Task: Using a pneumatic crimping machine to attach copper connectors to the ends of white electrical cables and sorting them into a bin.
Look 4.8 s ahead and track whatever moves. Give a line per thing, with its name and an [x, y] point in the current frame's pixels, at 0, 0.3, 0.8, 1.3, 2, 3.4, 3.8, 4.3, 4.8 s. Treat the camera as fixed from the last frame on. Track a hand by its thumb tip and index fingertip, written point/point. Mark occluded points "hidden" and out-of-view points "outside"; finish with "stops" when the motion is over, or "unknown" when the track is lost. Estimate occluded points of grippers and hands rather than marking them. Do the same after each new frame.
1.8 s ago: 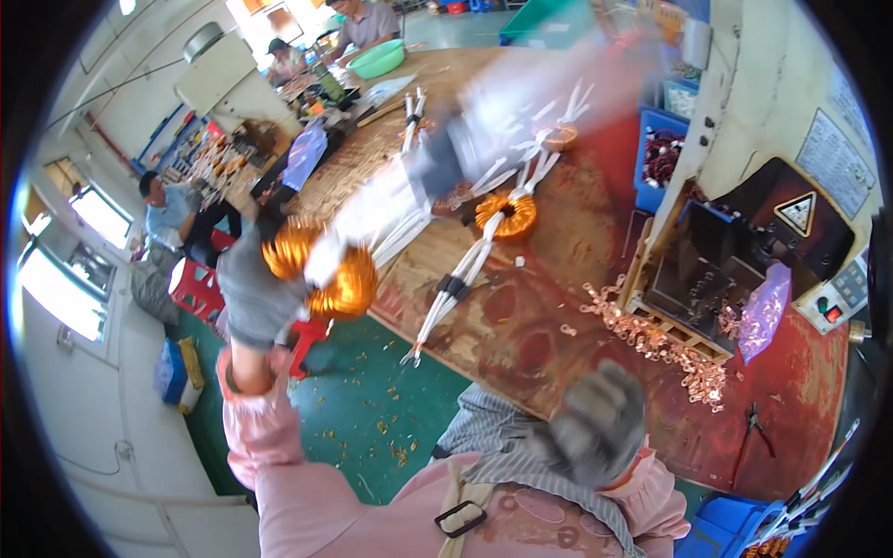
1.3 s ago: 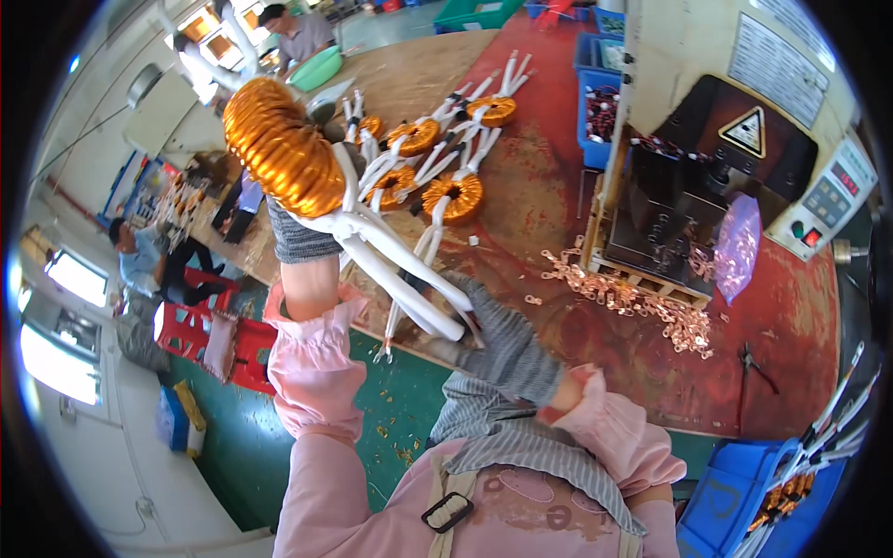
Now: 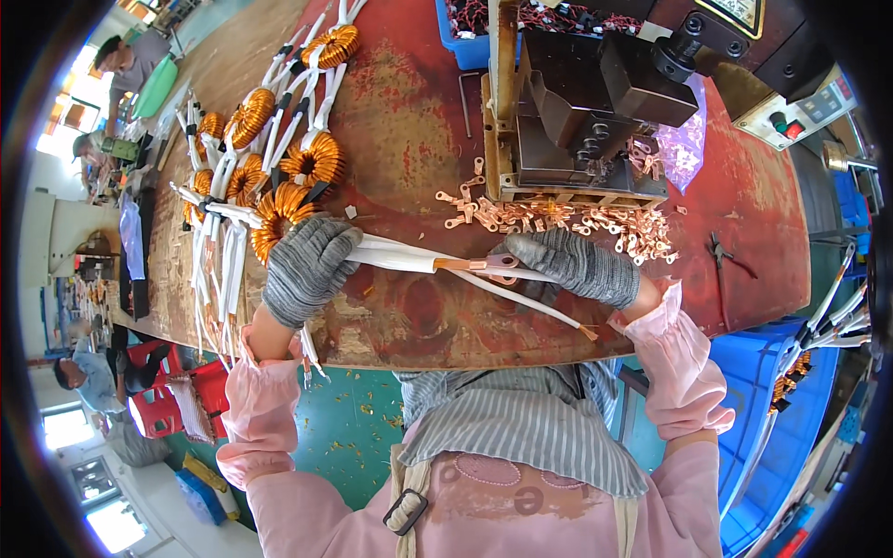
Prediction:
copper coil with white cables: [283, 220] [286, 222] [302, 224] [316, 220] [321, 222] [333, 205] [339, 209] [331, 216] [337, 205]
copper ring connector: hidden hidden hidden hidden [613, 222] [630, 195] [628, 198] [633, 215] [642, 176]
left hand: [353, 256]/[353, 236] [356, 266]/[352, 246] [517, 246]/[529, 204] [545, 229]/[561, 201] [541, 228]/[552, 205] [551, 217]/[553, 192] [559, 213]/[564, 196] [554, 234]/[562, 210] [481, 193]/[495, 177]
right hand: [518, 252]/[498, 264] [522, 278]/[516, 264] [569, 235]/[583, 220] [564, 251]/[561, 236] [599, 240]/[584, 220] [603, 213]/[593, 198] [600, 215]/[592, 198] [597, 231]/[589, 213] [600, 201]/[592, 182]

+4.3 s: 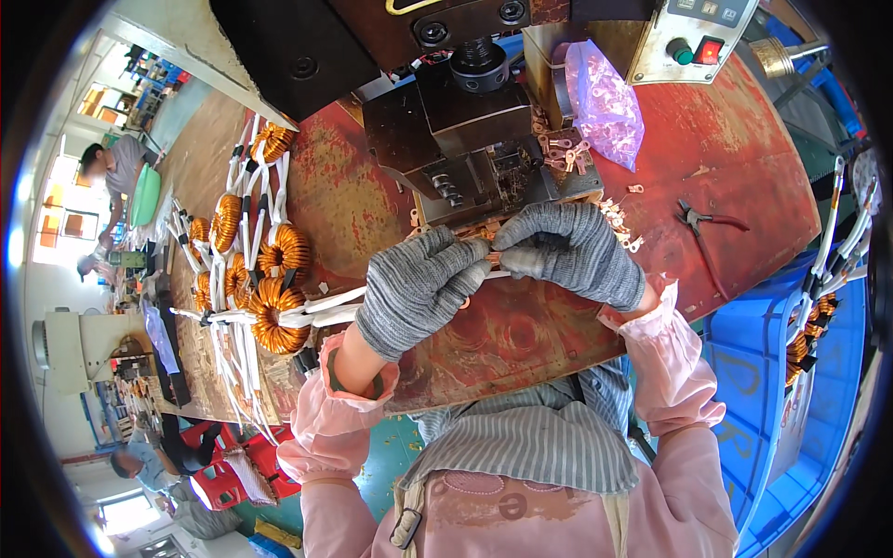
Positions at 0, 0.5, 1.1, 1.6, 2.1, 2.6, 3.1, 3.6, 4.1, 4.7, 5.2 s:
copper coil with white cables: [279, 315] [278, 308] [294, 294] [295, 283] [293, 294] [291, 303] [280, 314] [284, 316] [291, 314] stops
copper ring connector: [494, 257] [494, 215] [517, 178] [521, 168] [519, 219] [516, 260] [477, 452] [524, 362] stops
left hand: [478, 273]/[479, 248] [403, 254]/[410, 237] [409, 231]/[411, 216] [391, 228]/[391, 211] unknown
right hand: [514, 259]/[503, 243] [511, 227]/[501, 211] [510, 184]/[503, 175] [502, 173]/[497, 163] [525, 162]/[529, 153] [536, 264]/[540, 244] [550, 286]/[541, 269] [545, 320]/[554, 307] [520, 247]/[530, 231] [570, 264]/[559, 245] [565, 276]/[553, 253]

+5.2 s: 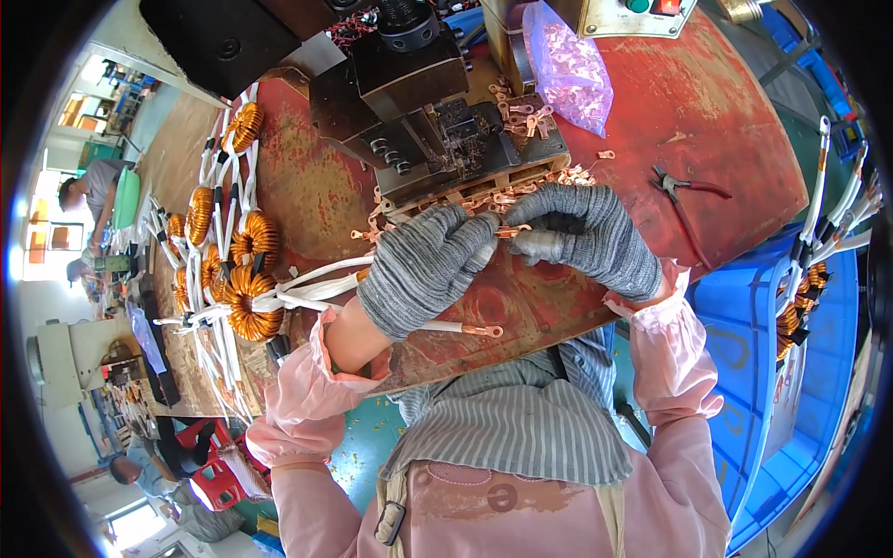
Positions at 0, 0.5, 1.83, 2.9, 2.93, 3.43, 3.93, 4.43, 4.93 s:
copper ring connector: [488, 331] [493, 320] [424, 281] [454, 276] [454, 276] [432, 279] [423, 285] [420, 288] [408, 298]
copper ring connector: [512, 230] [501, 213] [447, 192] [450, 158] [449, 158] [444, 155] [439, 149] [436, 148] [421, 158]
left hand: [486, 252]/[484, 222] [324, 253]/[324, 239] [309, 240]/[318, 193] [369, 202]/[370, 188] [368, 203]/[369, 189] [361, 193]/[357, 191] [347, 205]/[348, 184] stops
right hand: [525, 242]/[512, 219] [522, 212]/[514, 203] [465, 189]/[458, 183] [467, 152]/[462, 143] [467, 150]/[462, 142] [455, 149]/[453, 141] [452, 146]/[448, 134] [451, 142]/[450, 129] [493, 113]/[496, 106]

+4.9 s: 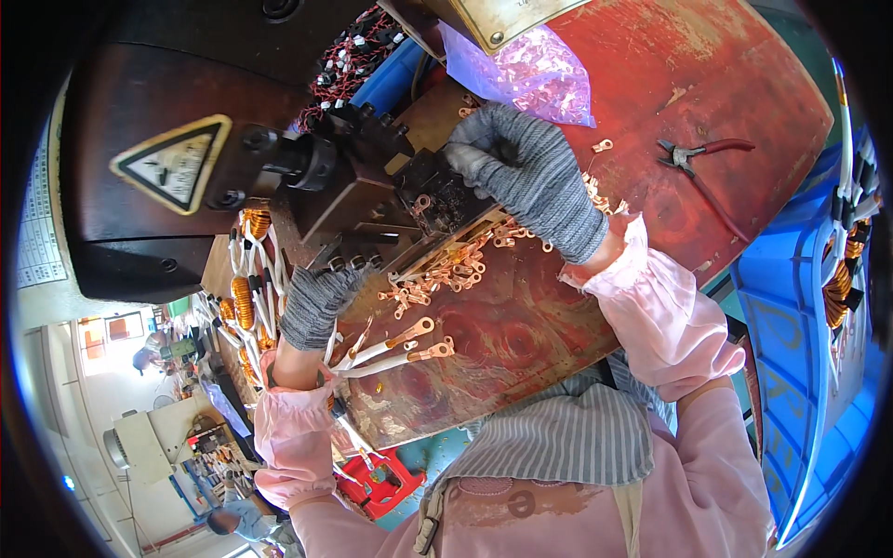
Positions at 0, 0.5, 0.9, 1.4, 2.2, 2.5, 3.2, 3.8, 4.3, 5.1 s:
copper coil with white cables: hidden hidden [280, 397] [294, 400] [265, 453] [206, 532] hidden [867, 344] hidden hidden
copper coil with white cables: [295, 321] [295, 321] [295, 321] [295, 321] [295, 321] [295, 321] [295, 321] [295, 321] [282, 343] [244, 420]
copper coil with white cables: [254, 223] [254, 223] [254, 223] [254, 223] [254, 223] [254, 223] [254, 223] [254, 223] [254, 223] [220, 250]
copper ring connector: [438, 349] [450, 342] [457, 369] [498, 348] hidden hidden hidden hidden hidden hidden
copper ring connector: [420, 205] [426, 200] [471, 281] hidden hidden hidden hidden hidden hidden hidden
left hand: [359, 270]/[360, 255] [375, 267]/[380, 263] [398, 319]/[400, 315] [300, 379]/[284, 353] [266, 457]/[240, 447] [215, 530]/[192, 555] [445, 317]/[445, 305] [405, 332]/[399, 321] [309, 327]/[281, 311] [221, 325]/[199, 303]
right hand: [455, 158]/[457, 145] [499, 213]/[488, 204] [453, 293]/[460, 298] [492, 296]/[504, 308] [449, 455]/[429, 380] [262, 548]/[188, 500] unknown

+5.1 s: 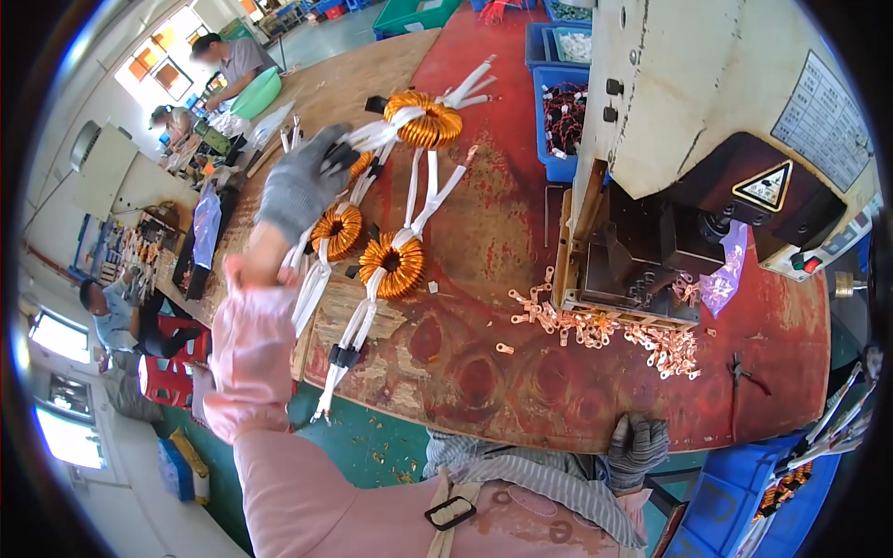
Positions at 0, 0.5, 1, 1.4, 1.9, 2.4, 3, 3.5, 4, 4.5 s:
copper coil with white cables: [391, 264] [391, 264] [391, 264] [364, 343] outside [252, 538] [455, 379] [446, 338] [447, 338] [517, 357]
copper coil with white cables: [423, 120] [451, 138] [417, 151] stops
left hand: [343, 168]/[345, 129] [359, 118]/[374, 94] [408, 231]/[399, 197] [388, 290]/[389, 264] [339, 397]/[337, 379] [317, 452]/[305, 422] [430, 376]/[450, 357] [532, 420]/[555, 398] [575, 412]/[600, 395] [604, 379]/[608, 363]
right hand: [626, 420]/[633, 418] [625, 418]/[632, 414] [625, 420]/[633, 415] [626, 418]/[632, 416] [542, 408]/[538, 391] [556, 393]/[573, 363] [576, 412]/[579, 395] [611, 421]/[612, 418] [567, 347]/[566, 336] [635, 383]/[627, 369]

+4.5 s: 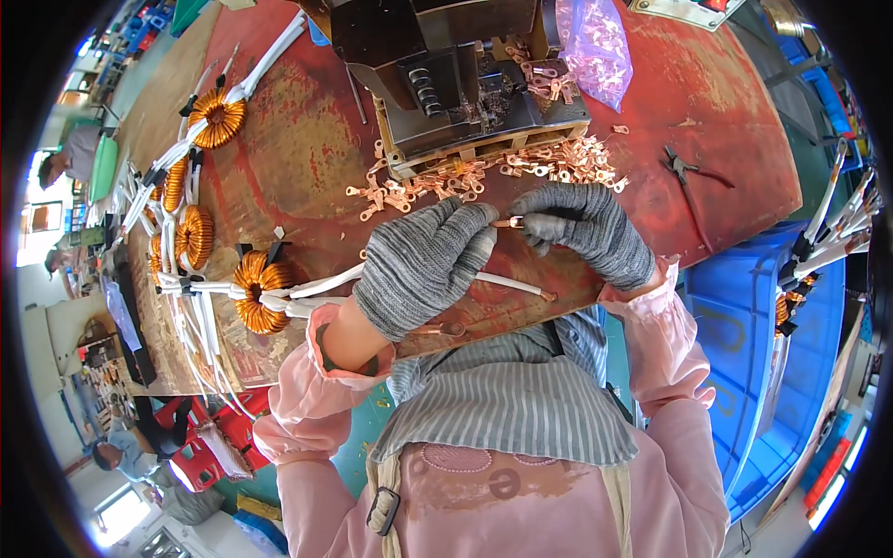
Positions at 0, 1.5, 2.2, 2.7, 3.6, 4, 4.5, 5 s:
copper coil with white cables: [262, 292] [265, 243] [290, 229] [294, 232] [281, 238] [265, 251] [266, 270] [270, 262]
copper ring connector: [513, 222] [485, 115] [493, 91] [495, 87] [478, 95] [517, 295] [528, 286] [528, 286]
left hand: [486, 238]/[484, 216] [372, 174]/[382, 147] [356, 161]/[367, 135] [353, 162]/[356, 138] [363, 163]/[369, 137] [360, 265]/[364, 251] [441, 290]/[457, 244] [453, 231]/[465, 200]
right hand: [534, 227]/[517, 213] [493, 118]/[486, 108] [475, 93]/[469, 83] [475, 89]/[474, 80] [519, 167]/[528, 149] [536, 225]/[538, 205] [567, 286]/[563, 271] [549, 187]/[555, 173]

